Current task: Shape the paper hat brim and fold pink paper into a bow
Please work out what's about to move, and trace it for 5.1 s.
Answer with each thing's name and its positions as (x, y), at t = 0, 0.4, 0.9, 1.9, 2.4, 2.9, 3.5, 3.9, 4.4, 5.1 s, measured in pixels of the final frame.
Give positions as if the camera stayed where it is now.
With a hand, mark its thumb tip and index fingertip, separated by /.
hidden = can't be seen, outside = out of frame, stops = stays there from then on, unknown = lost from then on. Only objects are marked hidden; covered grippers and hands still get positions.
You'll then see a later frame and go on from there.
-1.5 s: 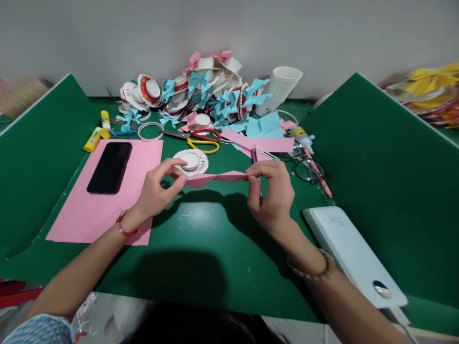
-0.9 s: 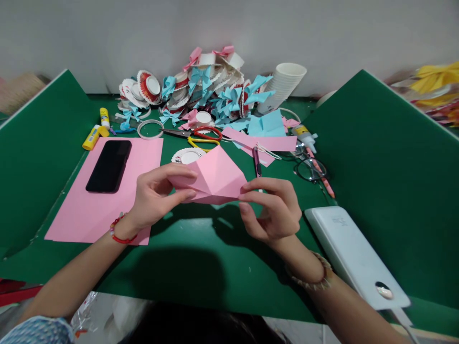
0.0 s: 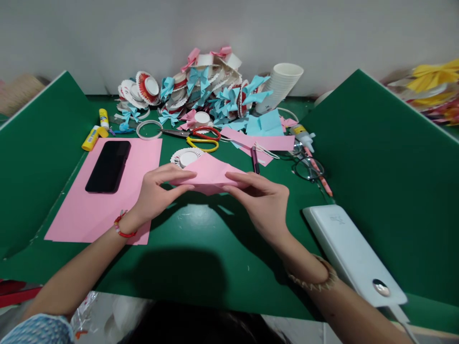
small pink origami paper square: (209, 176) (209, 172) (211, 177) (205, 192) (197, 179) (213, 186) (204, 181) (206, 180) (206, 178) (203, 174)
left hand: (195, 187)/(197, 177) (192, 182)/(193, 180) (188, 180)/(193, 178) (190, 184)/(193, 184) (184, 174)/(182, 179) (210, 208)/(206, 174) (194, 181)/(191, 173) (186, 175)/(183, 181) (180, 173)/(182, 174) (191, 186)/(196, 182)
right hand: (224, 186)/(225, 176) (222, 187)/(222, 183) (228, 184)/(226, 187) (225, 183)/(222, 186) (236, 177)/(233, 174) (215, 188)/(223, 174) (219, 184)/(223, 178) (218, 184)/(223, 168) (227, 176)/(223, 182) (224, 188)/(222, 177)

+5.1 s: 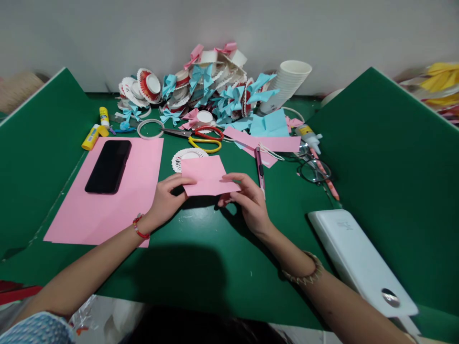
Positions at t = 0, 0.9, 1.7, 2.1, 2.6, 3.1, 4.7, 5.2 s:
small pink origami paper square: (205, 177) (207, 180) (211, 191) (210, 196) (208, 196) (210, 191) stops
left hand: (193, 188)/(198, 184) (198, 188)/(194, 184) (199, 198)/(206, 198) (211, 205)/(203, 196) (208, 202)/(203, 205) (209, 202)/(206, 201) (199, 219)/(203, 204) (210, 225)/(213, 203)
right hand: (227, 192)/(225, 180) (222, 190)/(236, 178) (222, 197)/(224, 190) (215, 199)/(211, 203) (206, 204)/(210, 208) (212, 196)/(216, 205) (230, 226)/(217, 205) unknown

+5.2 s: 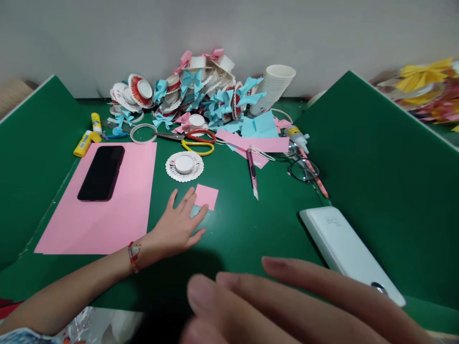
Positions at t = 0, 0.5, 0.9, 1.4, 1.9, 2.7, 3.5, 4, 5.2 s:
small pink origami paper square: (207, 197) (200, 203) (211, 207) (200, 199) (205, 199) (206, 201) (205, 184) (204, 186) (205, 188)
left hand: (205, 229)/(207, 207) (202, 219)/(200, 213) (199, 212)/(197, 201) (198, 188)/(199, 194) (202, 197)/(197, 207) (206, 203)/(197, 210) (198, 192)/(193, 202) (199, 192)/(190, 188) (197, 199)/(201, 191)

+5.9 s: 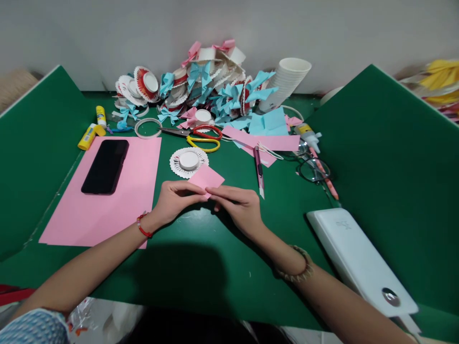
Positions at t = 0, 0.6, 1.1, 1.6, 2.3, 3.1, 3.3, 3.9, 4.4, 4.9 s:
small pink origami paper square: (207, 180) (207, 178) (207, 179) (206, 180) (208, 182) (207, 179) (208, 180) (206, 183) (203, 188) (200, 187)
left hand: (209, 200)/(206, 194) (206, 194)/(205, 195) (207, 196)/(202, 196) (208, 196)/(202, 199) (206, 196)/(185, 199) (209, 194)/(204, 196) (210, 195)/(206, 197) (208, 196)/(209, 196) (206, 202)/(203, 203) (204, 203)/(205, 203)
right hand: (211, 197)/(205, 192) (208, 195)/(211, 195) (207, 196)/(211, 196) (208, 195)/(213, 196) (205, 198)/(222, 198) (208, 195)/(216, 191) (209, 193)/(212, 194) (207, 195)/(221, 192) (205, 203)/(222, 192) (208, 196)/(222, 191)

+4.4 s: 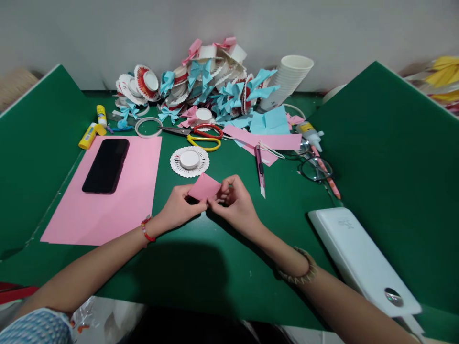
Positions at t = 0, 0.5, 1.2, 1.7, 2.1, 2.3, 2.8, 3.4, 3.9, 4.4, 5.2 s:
small pink origami paper square: (204, 187) (201, 186) (206, 186) (207, 216) (206, 212) (206, 214) (208, 211) (198, 200) (207, 216) (208, 210) (203, 212)
left hand: (207, 201)/(204, 203) (205, 202)/(206, 202) (204, 195)/(198, 182) (203, 203)/(206, 205) (201, 202)/(203, 203) (201, 203)/(203, 204) (195, 195)/(196, 199) (197, 191)/(194, 195) (201, 204)/(201, 209) (204, 197)/(204, 201) (202, 202)/(204, 208)
right hand: (205, 202)/(223, 192) (209, 196)/(223, 190) (215, 196)/(212, 197) (210, 205)/(209, 207) (211, 204)/(211, 205) (211, 204)/(211, 205) (213, 202)/(213, 203) (215, 197)/(217, 198) (210, 205)/(210, 207) (212, 199)/(214, 200) (208, 203)/(209, 205)

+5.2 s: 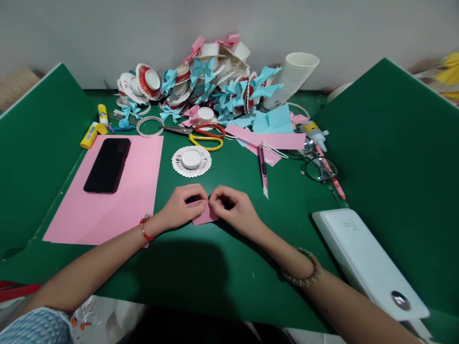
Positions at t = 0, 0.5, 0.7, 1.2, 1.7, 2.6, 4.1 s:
small pink origami paper square: (205, 212) (206, 207) (205, 211) (202, 203) (210, 203) (205, 207) (204, 189)
left hand: (204, 202)/(206, 208) (201, 191)/(203, 194) (204, 201)/(208, 204) (198, 194)/(200, 196) (193, 183)/(192, 185) (209, 196)/(210, 198) (196, 179)/(200, 176)
right hand: (211, 203)/(212, 205) (215, 199)/(217, 202) (213, 204)/(214, 206) (216, 198)/(219, 201) (216, 195)/(218, 200) (211, 195)/(206, 201) (209, 204)/(208, 207)

